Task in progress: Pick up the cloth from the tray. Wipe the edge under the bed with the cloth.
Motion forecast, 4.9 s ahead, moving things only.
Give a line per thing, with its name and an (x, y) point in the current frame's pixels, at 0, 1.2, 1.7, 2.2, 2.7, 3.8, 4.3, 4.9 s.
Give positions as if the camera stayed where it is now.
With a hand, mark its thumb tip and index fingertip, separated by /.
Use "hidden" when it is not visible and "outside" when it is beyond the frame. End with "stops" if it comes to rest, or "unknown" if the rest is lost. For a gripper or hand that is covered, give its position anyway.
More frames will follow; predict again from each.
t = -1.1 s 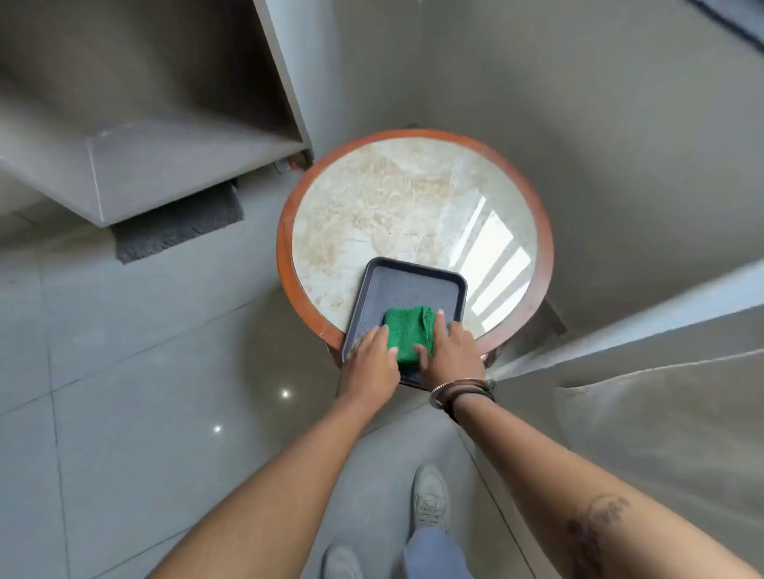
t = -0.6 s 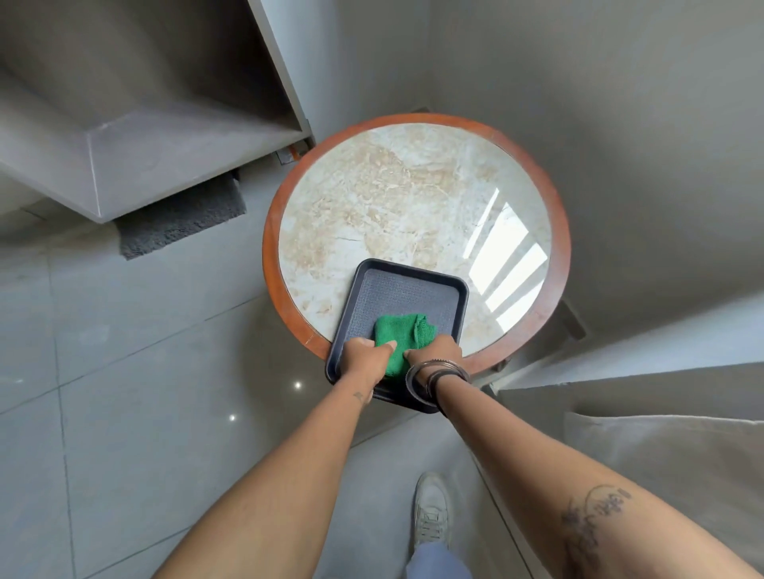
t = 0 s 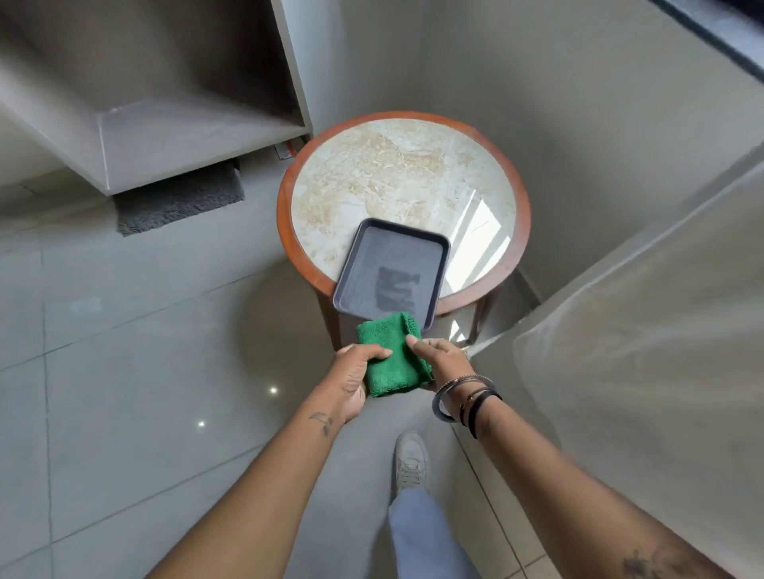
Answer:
green folded cloth: (393, 353) (479, 421) (491, 431) (516, 478) (495, 431) (526, 488) (508, 458) (522, 480)
left hand: (391, 362)/(392, 352) (487, 427)/(481, 423) (500, 424)/(506, 422) (527, 470)/(531, 467) (474, 407)/(497, 419) (507, 451)/(533, 462) (500, 437)/(519, 449) (513, 455)/(533, 462)
right hand: (404, 352)/(416, 355) (539, 447)/(538, 414) (539, 439)/(533, 415) (532, 439)/(533, 412) (530, 438)/(533, 410) (537, 432)/(530, 406) stops

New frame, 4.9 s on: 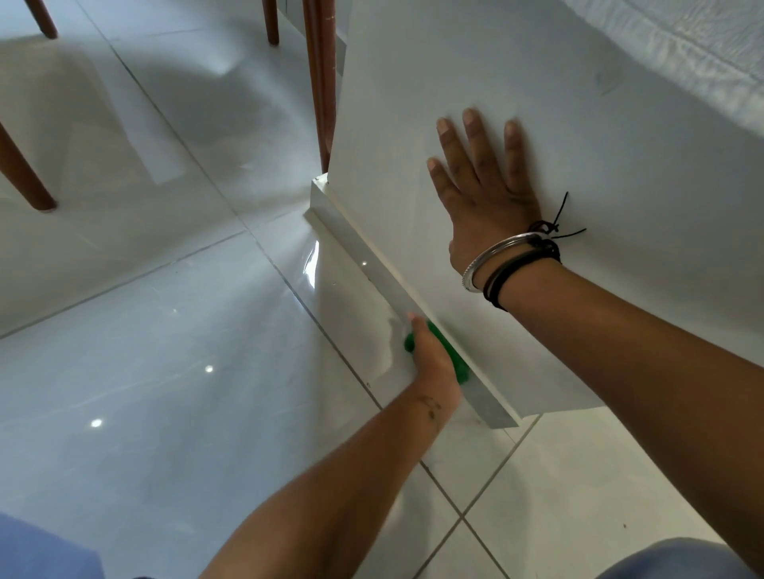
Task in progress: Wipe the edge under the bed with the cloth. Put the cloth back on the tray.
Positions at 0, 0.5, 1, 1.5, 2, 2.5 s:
green folded cloth: (439, 352) (375, 275) (412, 316) (205, 55) hidden outside
left hand: (418, 310)/(453, 316) (361, 245)/(388, 253) (424, 316)/(418, 308) outside/(205, 42) unknown
right hand: (462, 209)/(430, 150) (457, 225)/(427, 156) (464, 231)/(436, 159) outside/(274, 134) unknown

